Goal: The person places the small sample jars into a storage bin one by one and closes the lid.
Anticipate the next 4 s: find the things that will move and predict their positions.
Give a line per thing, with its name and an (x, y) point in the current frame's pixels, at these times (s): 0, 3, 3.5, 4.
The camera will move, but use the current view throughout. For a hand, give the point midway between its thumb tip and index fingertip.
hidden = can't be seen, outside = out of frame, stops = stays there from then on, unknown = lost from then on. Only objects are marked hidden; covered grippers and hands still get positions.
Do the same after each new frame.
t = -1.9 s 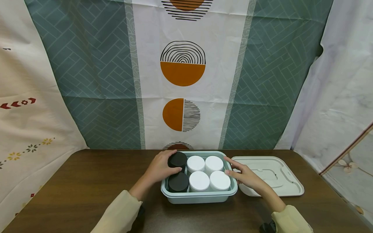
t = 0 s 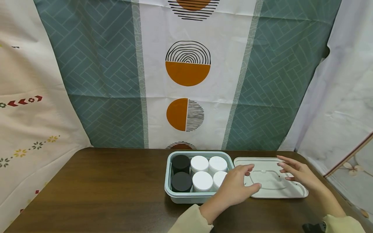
white storage bin lid: (270, 177) (253, 155) (226, 152) (208, 153)
left hand: (256, 175) (220, 153) (193, 150) (175, 150)
right hand: (278, 160) (282, 154) (257, 151) (236, 148)

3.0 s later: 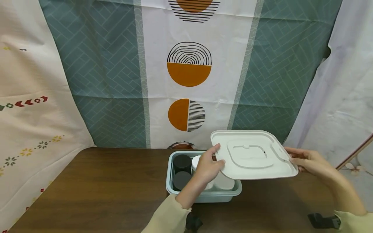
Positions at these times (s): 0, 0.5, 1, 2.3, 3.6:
white storage bin lid: (254, 155) (226, 152) (209, 152) (204, 143) hidden
left hand: (220, 153) (194, 150) (176, 150) (163, 140) unknown
right hand: (282, 153) (257, 151) (236, 147) (237, 146) unknown

